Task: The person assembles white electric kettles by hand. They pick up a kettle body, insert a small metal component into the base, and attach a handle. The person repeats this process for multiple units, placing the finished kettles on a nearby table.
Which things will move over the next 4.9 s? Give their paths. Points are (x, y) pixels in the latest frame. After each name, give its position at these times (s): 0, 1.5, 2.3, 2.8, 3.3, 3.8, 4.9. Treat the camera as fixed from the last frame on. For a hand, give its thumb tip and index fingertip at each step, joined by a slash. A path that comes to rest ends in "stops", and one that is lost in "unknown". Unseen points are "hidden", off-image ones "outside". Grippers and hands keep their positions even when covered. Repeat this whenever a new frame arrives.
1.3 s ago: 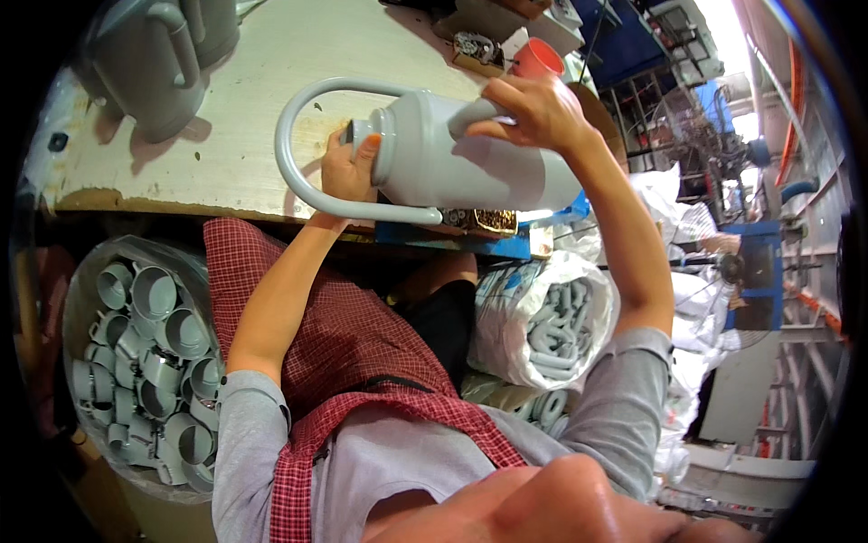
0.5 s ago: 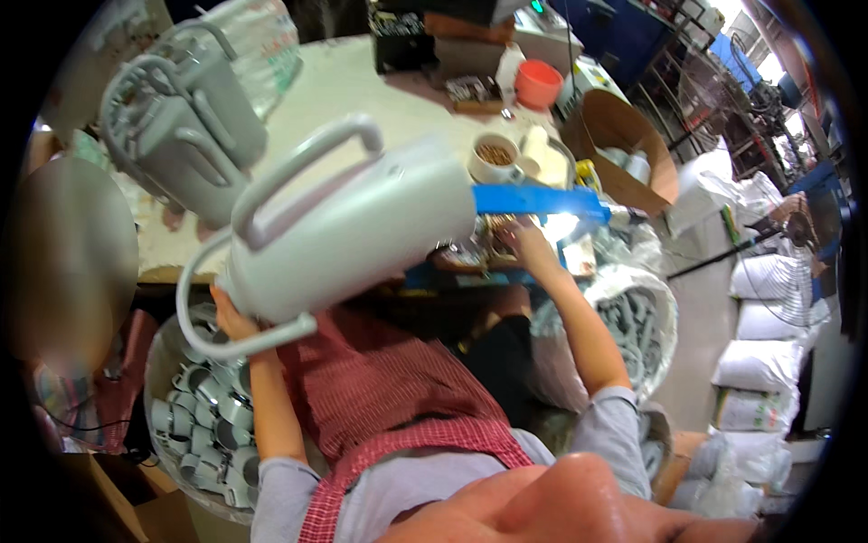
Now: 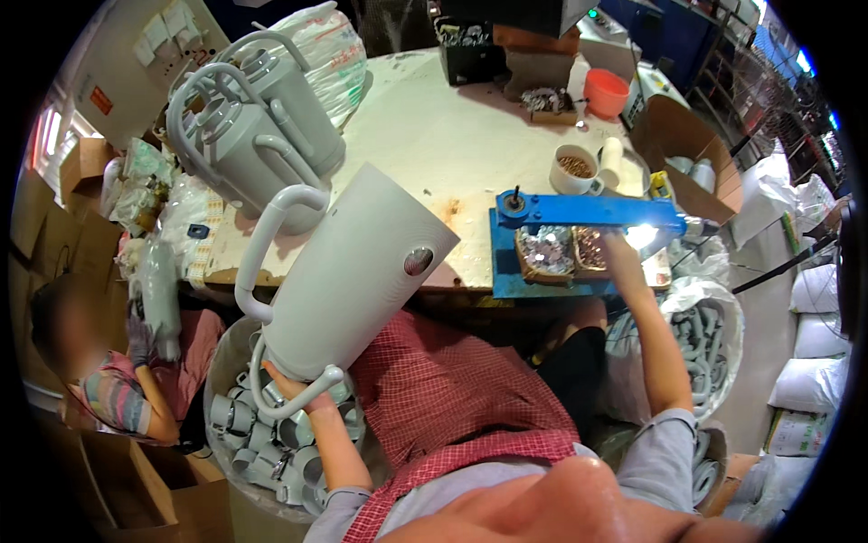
white kettle body: (350, 276) (371, 261) (384, 270) (434, 234) (465, 227) (467, 228) (459, 230)
grey kettle side handle: (264, 233) (281, 215) (303, 223) (397, 179) (430, 169) (435, 167) (448, 169)
left hand: (260, 363)/(273, 337) (264, 360)/(283, 331) (272, 354)/(294, 326) (294, 288)/(319, 275) (329, 245)/(353, 238) (333, 244)/(356, 242) (331, 237)/(355, 248)
right hand: (596, 244)/(596, 235) (544, 238)/(543, 234) (533, 183)/(526, 174) (557, 224)/(560, 205) (570, 234)/(573, 221) (575, 226)/(580, 205) (516, 186)/(510, 157)

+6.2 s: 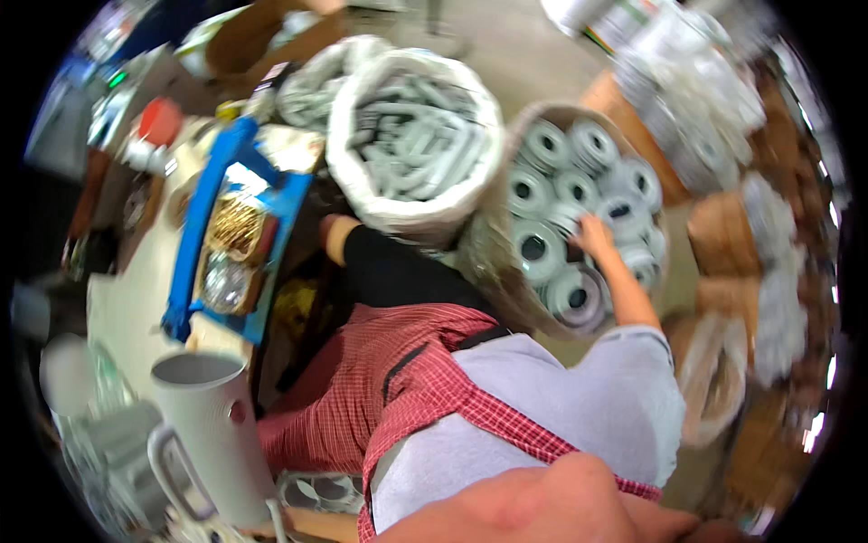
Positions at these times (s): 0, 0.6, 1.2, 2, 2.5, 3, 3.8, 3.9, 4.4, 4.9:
white kettle body: (217, 441) (274, 395) (282, 407) (271, 454) (283, 435) (310, 416) (286, 491) (283, 496) (174, 476) (126, 458)
round grey kettle base: hidden hidden (329, 267) (223, 366) (238, 332) (297, 306) (256, 392) (250, 411) (248, 464) (170, 451)
grey kettle side handle: (163, 475) (233, 404) (241, 432) (225, 491) (230, 491) (263, 449) (287, 474) (289, 480) (154, 402) (119, 424)
left hand: (219, 476)/(214, 459) (271, 503)/(271, 478) (292, 520)/(283, 495) outside/(296, 523) outside/(295, 531) (302, 541)/(298, 518) outside outside (198, 533)/(191, 526) (178, 512)/(179, 510)
right hand: (572, 237)/(579, 220) (553, 225)/(557, 208) (375, 268)/(317, 197) (294, 392)/(227, 363) (226, 341)/(171, 298) (228, 280)/(189, 271) (246, 370)/(244, 364) (252, 397)/(225, 374) (156, 423)/(157, 412) (118, 439)/(122, 431)

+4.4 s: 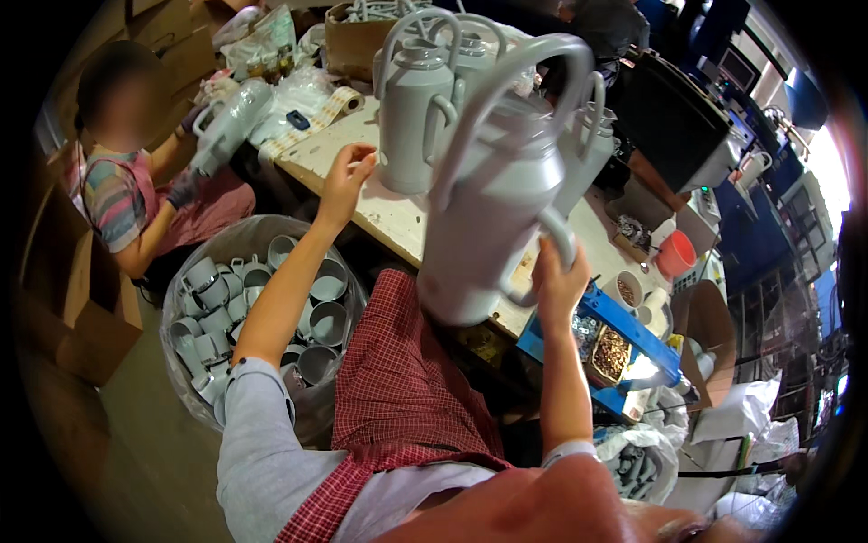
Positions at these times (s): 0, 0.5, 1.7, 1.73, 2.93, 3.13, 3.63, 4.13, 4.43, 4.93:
white kettle body: (486, 217) (460, 116) (482, 121) (482, 121) hidden hidden hidden hidden hidden hidden
white kettle body: (583, 156) (583, 156) (443, 358) (443, 372) (450, 367) (449, 364) (449, 360) (447, 365) (425, 361) (435, 362)
round grey kettle base: (452, 307) (443, 175) hidden hidden hidden hidden hidden hidden hidden hidden
grey kettle side handle: (559, 251) (495, 135) hidden hidden hidden hidden hidden hidden hidden hidden
left hand: (370, 155)/(373, 147) (366, 122)/(359, 119) (443, 203)/(477, 208) (449, 221)/(481, 233) (462, 249)/(477, 275) (446, 245)/(463, 271) (439, 270)/(451, 263) (435, 272)/(445, 261) (406, 277)/(412, 272) (415, 278)/(400, 282)
right hand: (540, 237)/(541, 239) (483, 122)/(485, 131) (519, 241)/(524, 224) (511, 254)/(515, 239) (604, 357)/(607, 353) (613, 358)/(616, 353) (598, 279)/(598, 279) (594, 278)/(599, 278) (579, 342)/(580, 332) (581, 343)/(581, 337)

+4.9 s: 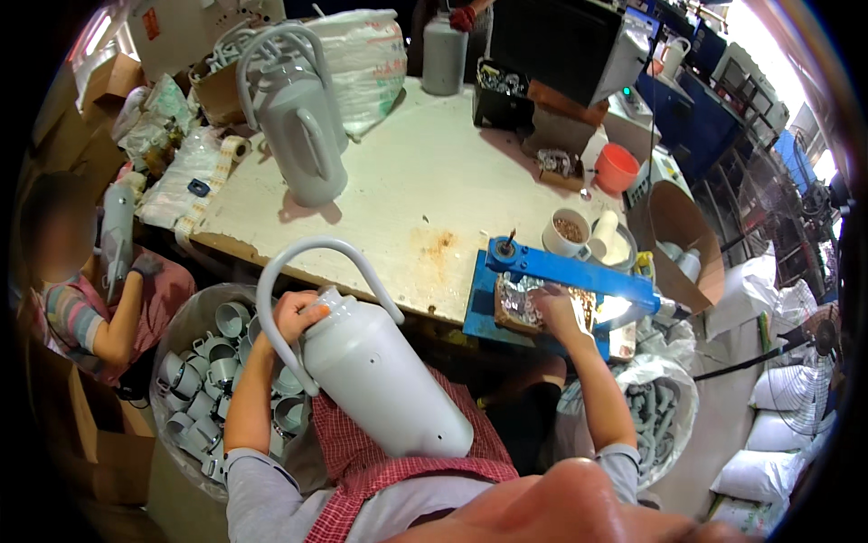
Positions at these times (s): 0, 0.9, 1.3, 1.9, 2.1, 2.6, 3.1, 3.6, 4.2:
white kettle body: (385, 380) (373, 285) (522, 261) (545, 263) (540, 264) (507, 269) (503, 265) (539, 260) (512, 258)
grey kettle side handle: hidden hidden hidden hidden hidden hidden (665, 400) (619, 253) (541, 209)
left hand: (327, 310)/(319, 318) (242, 282)/(264, 278) (406, 252)/(418, 256) (455, 260)/(453, 254) (450, 261)/(450, 260) (403, 246)/(409, 249) (395, 244)/(400, 244) (461, 263)/(457, 258) (484, 271)/(469, 266)
right hand: (536, 302)/(533, 295) (517, 270)/(522, 243) (604, 321)/(611, 308) (623, 321)/(629, 308) (623, 320)/(629, 307) (643, 366)/(652, 359) (671, 394)/(681, 385) (617, 265)/(627, 229) (576, 270)/(559, 266)

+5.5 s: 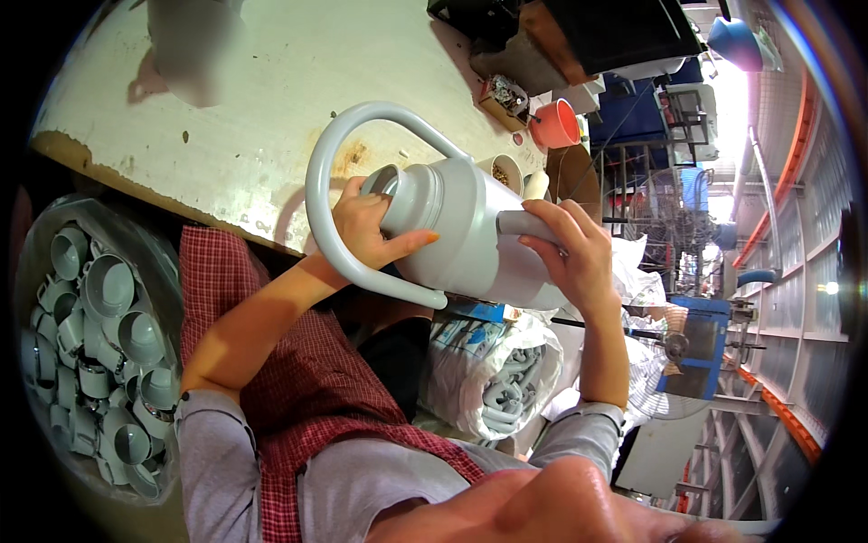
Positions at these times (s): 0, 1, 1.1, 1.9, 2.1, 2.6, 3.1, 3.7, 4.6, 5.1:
white kettle body: (477, 233) (485, 236) (488, 237) (384, 194) (244, 211) (233, 215) (238, 232) (256, 232) (396, 221) (362, 213)
grey kettle side handle: (532, 227) (526, 211) (521, 205) (413, 73) (178, 88) (162, 108) (164, 120) (215, 132) (385, 125) (377, 126)
left hand: (433, 241)/(398, 217) (424, 232)/(398, 214) (410, 213)/(397, 212) (171, 178)/(208, 168) (61, 278)/(90, 231) (75, 298)/(98, 261) (77, 310)/(101, 269) (89, 297)/(116, 268) (177, 173)/(217, 183) (175, 176)/(205, 201)
right hand: (522, 238)/(531, 206) (507, 230)/(533, 205) (502, 224)/(531, 199) (468, 267)/(475, 257) (500, 276)/(502, 272) (482, 209)/(481, 205) (448, 267)/(447, 261) (507, 222)/(519, 216) (496, 274)/(503, 270) (541, 234)/(569, 206)

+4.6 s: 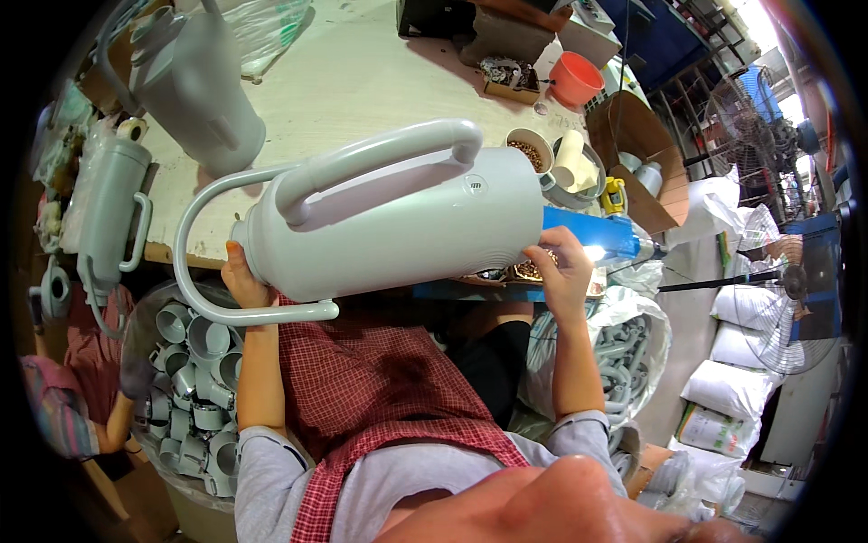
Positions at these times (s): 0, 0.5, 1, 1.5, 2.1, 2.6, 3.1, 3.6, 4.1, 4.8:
white kettle body: (396, 228) (389, 231) (382, 237) (381, 243) (368, 220) (271, 238) (333, 337) (325, 380) (290, 339) (268, 416)
round grey kettle base: hidden hidden hidden hidden (603, 527) (582, 515) (667, 534) (456, 499) (428, 271) (398, 414)
grey kettle side handle: (373, 152) (371, 156) (381, 161) (374, 175) (391, 166) (200, 163) (237, 283) (233, 324) (199, 273) (346, 471)
left hand: (223, 243)/(260, 242) (226, 246)/(257, 257) (233, 235)/(262, 237) (225, 241)/(256, 243) (233, 225)/(249, 199) (248, 244)/(262, 231) (193, 354)/(210, 339) (201, 386)/(209, 375) (157, 396)/(162, 381) (143, 469)/(137, 447)
right hand: (525, 249)/(531, 242) (525, 189)/(540, 147) (470, 174)/(459, 143) (463, 190)/(458, 158) (453, 188)/(463, 157) (591, 510)/(588, 523) (615, 401)/(643, 360) (447, 431)/(477, 375) (554, 343)/(525, 260) (377, 318)/(376, 306)

